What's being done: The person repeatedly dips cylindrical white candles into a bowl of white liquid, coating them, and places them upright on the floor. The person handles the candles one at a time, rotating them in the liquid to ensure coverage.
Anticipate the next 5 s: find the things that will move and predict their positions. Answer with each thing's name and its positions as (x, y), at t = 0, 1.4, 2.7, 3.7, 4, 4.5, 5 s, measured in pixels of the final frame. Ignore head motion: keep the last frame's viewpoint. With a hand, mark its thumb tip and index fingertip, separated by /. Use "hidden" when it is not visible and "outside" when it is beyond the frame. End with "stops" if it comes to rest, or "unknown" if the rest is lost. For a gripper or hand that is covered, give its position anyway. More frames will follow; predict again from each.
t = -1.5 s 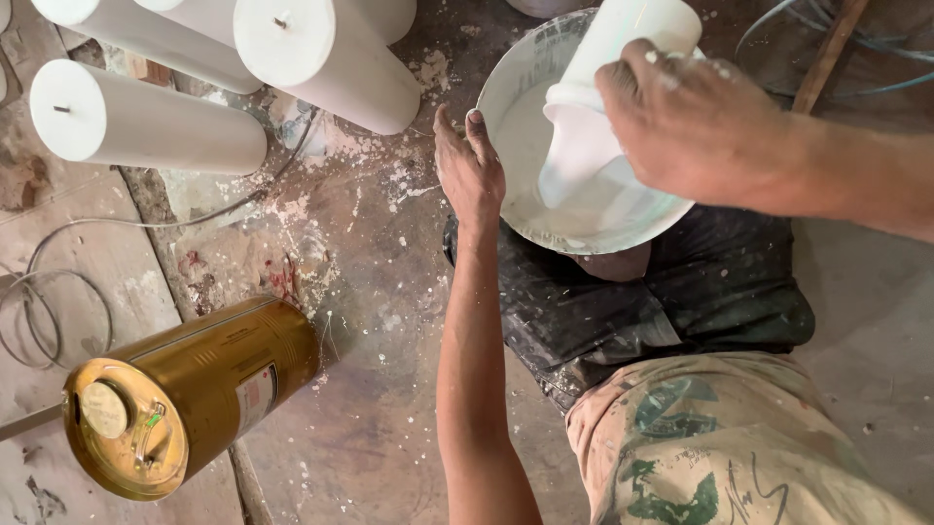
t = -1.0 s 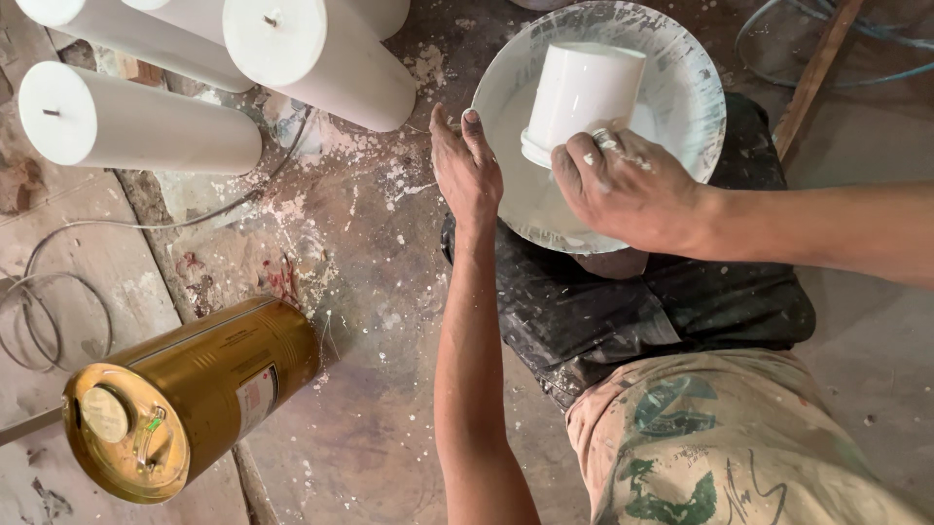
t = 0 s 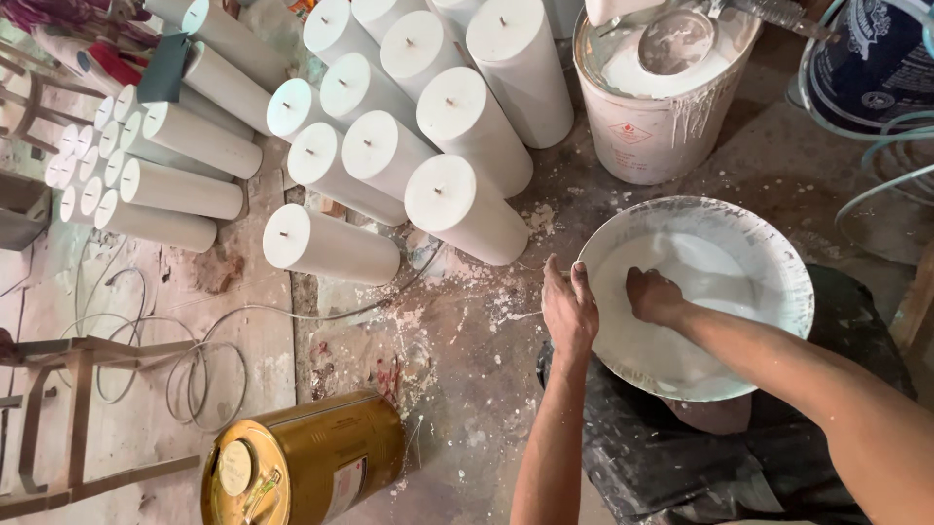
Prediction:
white plastic mug: (664, 280) (687, 221) (692, 249) (625, 296) (647, 284) (694, 244) (701, 213)
left hand: (578, 264)/(551, 256) (560, 249)/(533, 244) (569, 259)/(544, 252) (576, 247)/(549, 242) (574, 248)/(546, 238) (569, 243)/(543, 238) (568, 244)/(542, 238)
right hand: (634, 298)/(633, 280) (694, 253)/(690, 217) (665, 280)/(658, 258) (636, 283)/(634, 280) (666, 274)/(664, 251) (718, 240)/(710, 204) (700, 255)/(690, 220)

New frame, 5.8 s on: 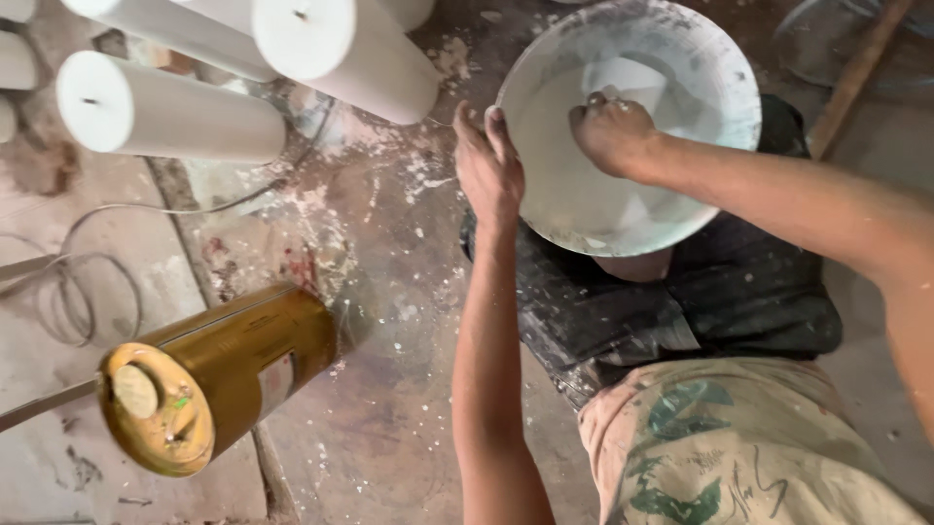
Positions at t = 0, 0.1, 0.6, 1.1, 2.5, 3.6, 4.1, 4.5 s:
white plastic mug: (619, 90) (629, 89) (604, 117) (559, 181) (642, 69) (615, 113) (567, 167) (567, 181)
right hand: (599, 137)/(587, 117) (591, 120)/(583, 109) (557, 160)/(564, 131) (578, 163)/(566, 152) (634, 140)/(632, 107) (581, 134)/(576, 117) (554, 162)/(557, 148) (589, 162)/(579, 145)

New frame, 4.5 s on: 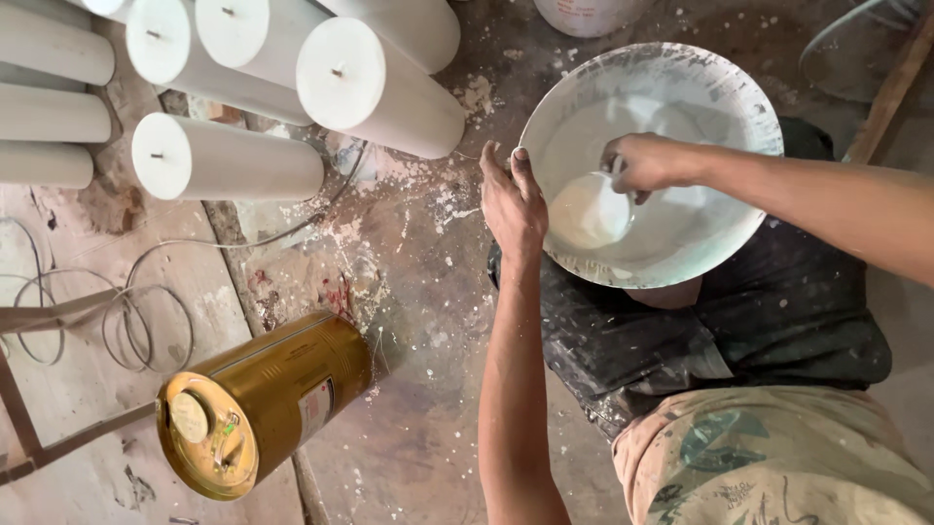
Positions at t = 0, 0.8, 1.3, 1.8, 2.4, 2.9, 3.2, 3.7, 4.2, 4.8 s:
white plastic mug: (593, 209) (662, 102) (654, 108) (630, 122) (615, 148) (590, 200) (580, 211) (645, 160) (670, 110) (630, 126)
right hand: (613, 190)/(603, 173) (696, 129)/(692, 78) (662, 189)/(649, 154) (632, 177)/(612, 144) (576, 173)/(576, 159) (574, 198)/(583, 194) (599, 194)/(597, 181) (677, 150)/(671, 112) (667, 153)/(675, 113) (624, 207)/(604, 171)

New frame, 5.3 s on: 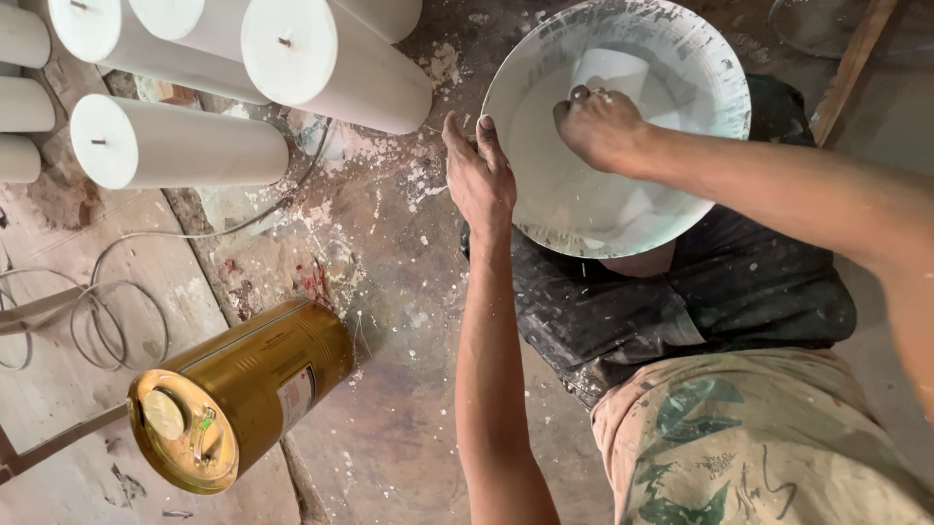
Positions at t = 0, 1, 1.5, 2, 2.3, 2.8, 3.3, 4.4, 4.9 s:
white plastic mug: (604, 85) (549, 178) (604, 135) (606, 100) (607, 63) (584, 94) (597, 89) (552, 192) (583, 145)
left hand: (483, 115)/(445, 111) (482, 126)/(451, 121) (494, 106)/(456, 101) (493, 99)/(454, 90) (480, 108)/(447, 103) (480, 115)/(450, 111) (479, 119)/(452, 116) (476, 124)/(447, 121) (466, 117)/(439, 111)
right hand: (592, 130)/(576, 105) (557, 169)/(565, 165) (620, 129)/(622, 110) unknown

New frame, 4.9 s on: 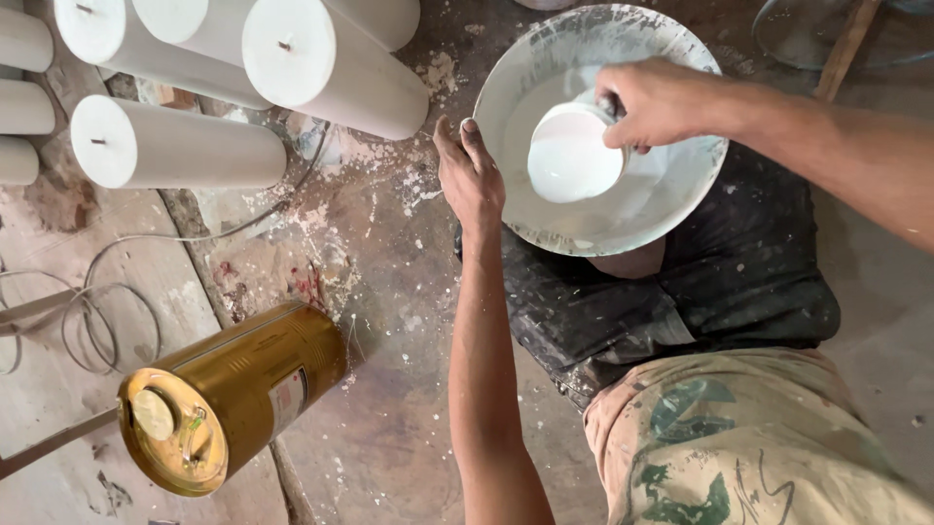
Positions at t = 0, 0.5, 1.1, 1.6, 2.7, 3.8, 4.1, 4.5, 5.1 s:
white plastic mug: (578, 150) (620, 72) (607, 76) (593, 103) (554, 192) (626, 81) (640, 54) (605, 87) (592, 98)
left hand: (464, 121)/(438, 116) (465, 121)/(440, 115) (468, 123)/(443, 117) (484, 102)/(438, 107) (484, 109)/(453, 112) (468, 97)/(450, 98) stops
right hand: (614, 142)/(609, 110) (647, 112)/(661, 62) (633, 150)/(643, 124) (595, 159)/(584, 130) (559, 189)/(566, 191) (648, 128)/(666, 89) (645, 136)/(665, 93) (621, 162)/(624, 128) (587, 148)/(572, 123)

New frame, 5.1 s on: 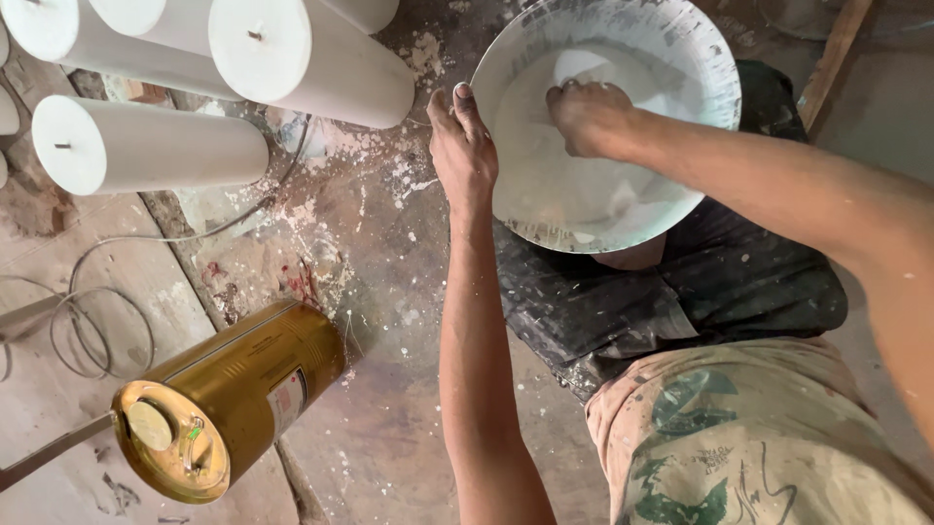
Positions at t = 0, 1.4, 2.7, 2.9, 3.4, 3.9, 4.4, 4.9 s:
white plastic mug: (584, 79) (552, 174) (609, 65) (593, 77) (589, 80) (587, 109) (544, 169) (552, 173)
right hand: (579, 133)/(563, 106) (580, 165)/(577, 149) (616, 140)/(625, 107) (599, 158)/(603, 127) (580, 132)/(566, 107) (543, 140)/(547, 113) (539, 170)/(545, 162) (583, 160)/(577, 148)

